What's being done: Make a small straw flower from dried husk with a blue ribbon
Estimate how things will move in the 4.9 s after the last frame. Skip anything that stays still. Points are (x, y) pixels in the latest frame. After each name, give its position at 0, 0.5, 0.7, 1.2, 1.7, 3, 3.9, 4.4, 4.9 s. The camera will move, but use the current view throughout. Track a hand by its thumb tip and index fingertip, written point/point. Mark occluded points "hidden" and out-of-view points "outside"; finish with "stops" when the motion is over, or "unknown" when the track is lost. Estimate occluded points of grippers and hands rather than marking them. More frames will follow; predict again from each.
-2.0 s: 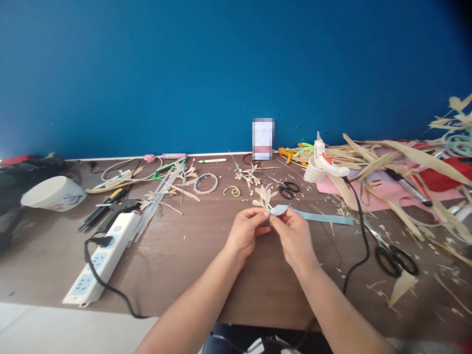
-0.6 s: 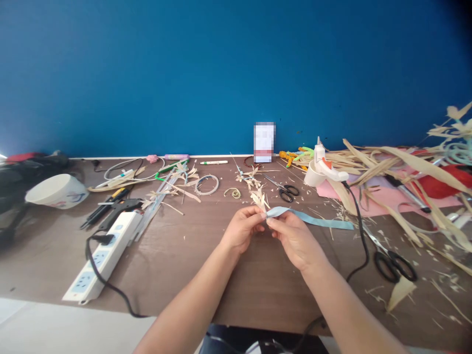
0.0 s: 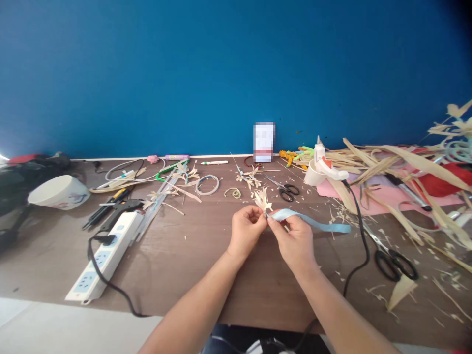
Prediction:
light blue ribbon: (308, 220) (309, 215) (307, 217) (311, 207) (313, 213) (307, 209) (306, 219) (307, 217) (306, 212)
right hand: (270, 218)/(269, 217) (271, 221)/(267, 218) (270, 221)/(266, 218) (268, 222)/(271, 218) (267, 218)/(268, 222) (270, 217)/(270, 215) (270, 222)/(267, 227) (269, 223)/(265, 229) (272, 219)/(271, 227)

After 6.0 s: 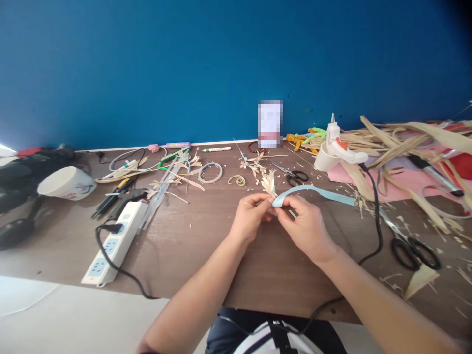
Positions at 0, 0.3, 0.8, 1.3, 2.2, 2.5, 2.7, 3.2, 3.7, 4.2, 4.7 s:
dried husk flower on wire stem: (269, 186) (267, 186) (266, 188) (272, 187) (276, 191) (275, 191) (275, 189) (261, 188) (224, 178) (233, 187) (246, 188)
light blue ribbon: (315, 190) (313, 186) (320, 201) (321, 197) (338, 202) (334, 205) (334, 205) (325, 208) (282, 209) (289, 228) (293, 201)
white hot glue gun: (339, 146) (339, 146) (339, 146) (339, 146) (339, 146) (339, 146) (339, 146) (339, 146) (339, 146) (342, 143) (347, 140)
left hand: (276, 199)/(276, 201) (275, 200)/(278, 203) (276, 203)/(274, 205) (280, 202)/(276, 206) (279, 209)/(279, 210) (275, 206)/(277, 208) (276, 205)/(276, 207) (268, 198)/(265, 204) (237, 190)/(235, 195) (242, 200)/(240, 202) (255, 202)/(254, 203)
right hand: (281, 209)/(274, 207) (274, 208)/(274, 206) (277, 207)/(277, 207) (288, 204)/(293, 213) (281, 210)/(283, 219) (281, 208)/(284, 217) (280, 207)/(280, 215) (276, 219)/(271, 227) (339, 215)/(329, 219) unknown

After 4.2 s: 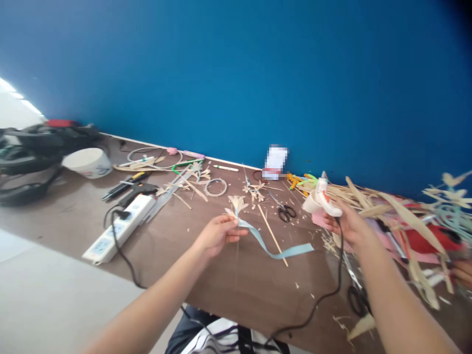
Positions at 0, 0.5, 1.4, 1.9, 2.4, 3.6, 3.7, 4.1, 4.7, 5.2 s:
dried husk flower on wire stem: (236, 208) (245, 212) (250, 214) (251, 214) (250, 215) (252, 216) (252, 217) (252, 217) (254, 218) (255, 219)
light blue ribbon: (271, 254) (278, 233) (263, 231) (333, 267) (326, 260) (307, 233) (309, 236) (307, 233) (329, 250) (310, 242)
white hot glue gun: (326, 197) (329, 196) (301, 248) (296, 247) (296, 248) (295, 252) (293, 253) (295, 251) stops
left hand: (240, 221)/(238, 222) (249, 225)/(248, 226) (257, 228)/(253, 230) (257, 230)/(255, 231) (258, 231)/(254, 233) (259, 232)/(255, 234) (258, 232)/(255, 234) (258, 232)/(255, 234) (259, 235)/(256, 236) (260, 235)/(257, 237)

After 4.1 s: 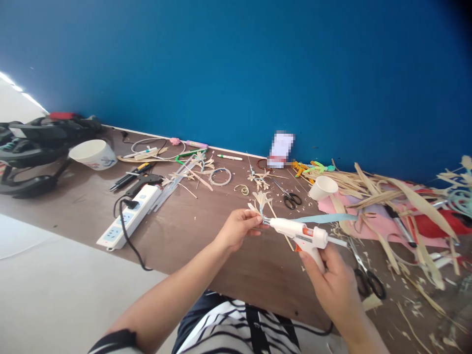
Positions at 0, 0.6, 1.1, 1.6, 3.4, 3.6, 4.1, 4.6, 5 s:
dried husk flower on wire stem: (260, 204) (262, 205) (263, 206) (248, 197) (262, 205) (263, 207) (263, 207) (264, 209) (269, 210)
light blue ribbon: (317, 218) (340, 234) (319, 226) (290, 215) (298, 221) (299, 226) (301, 225) (297, 227) (301, 228)
white hot glue gun: (304, 236) (306, 237) (306, 238) (374, 208) (348, 203) (348, 207) (356, 208) (373, 241) (379, 238)
left hand: (267, 218)/(263, 220) (268, 221)/(264, 222) (268, 221)/(265, 223) (256, 212)/(252, 213) (267, 222)/(263, 223) (268, 222)/(264, 223) (267, 225)/(265, 225) (266, 225)/(265, 225) (272, 227)/(270, 228)
right hand: (304, 254)/(305, 238) (307, 254)/(308, 237) (307, 255)/(308, 238) (364, 220)/(361, 220) (347, 208)/(344, 208) (348, 217)/(345, 216) (351, 215)/(353, 220) (365, 247)/(364, 252) (375, 247)/(368, 243)

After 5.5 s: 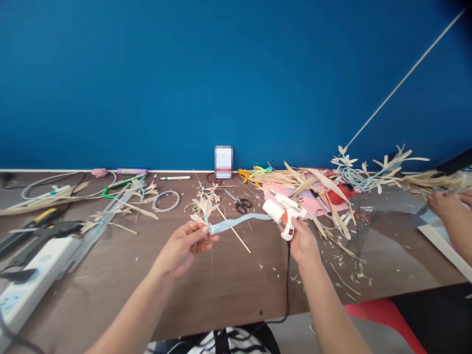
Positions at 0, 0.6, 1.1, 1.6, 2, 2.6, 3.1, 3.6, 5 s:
dried husk flower on wire stem: (204, 210) (181, 201) (236, 180) (251, 187) (257, 191) (258, 193) (258, 196) (254, 200) (206, 236)
light blue ribbon: (240, 219) (226, 195) (256, 181) (290, 191) (280, 200) (285, 203) (285, 206) (284, 213) (247, 253)
white hot glue gun: (290, 210) (292, 206) (286, 204) (280, 209) (278, 212) (279, 218) stops
left hand: (211, 230)/(208, 232) (189, 218)/(186, 216) (244, 188)/(243, 190) (260, 198)/(256, 200) (265, 201)/(261, 204) (265, 205)/(261, 207) (266, 208)/(261, 210) (260, 215)/(258, 218) (212, 250)/(210, 252)
right hand: (291, 217)/(291, 213) (290, 212)/(290, 210) (285, 207)/(286, 206) (277, 215)/(277, 214) (275, 220)/(276, 217) (275, 227)/(276, 224) (280, 228)/(277, 225) (277, 231)/(274, 224) (218, 258)/(210, 259)

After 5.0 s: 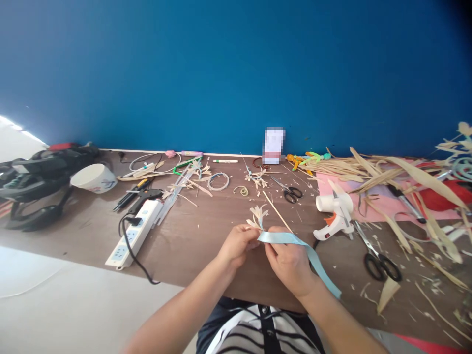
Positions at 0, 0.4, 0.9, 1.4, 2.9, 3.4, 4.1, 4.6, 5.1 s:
dried husk flower on wire stem: (257, 218) (256, 219) (253, 214) (253, 215) (242, 205) (253, 212) (257, 210) (255, 219) (250, 211)
light blue ribbon: (302, 244) (285, 235) (286, 229) (296, 226) (293, 244) (324, 247) (277, 247) (286, 261) (333, 261)
left hand: (263, 232)/(262, 234) (261, 235)/(262, 233) (263, 233)/(264, 229) (263, 232)/(263, 232) (253, 219)/(253, 221) (263, 226)/(264, 227) (266, 231)/(267, 231) (267, 238)/(266, 238) (260, 231)/(261, 232)
right hand: (269, 242)/(261, 241) (268, 241)/(265, 243) (270, 240)/(263, 239) (268, 241)/(261, 236) (306, 293)/(298, 297) (269, 230)/(267, 229) (268, 229)/(271, 235) (269, 240)/(267, 247) (272, 239)/(266, 239)

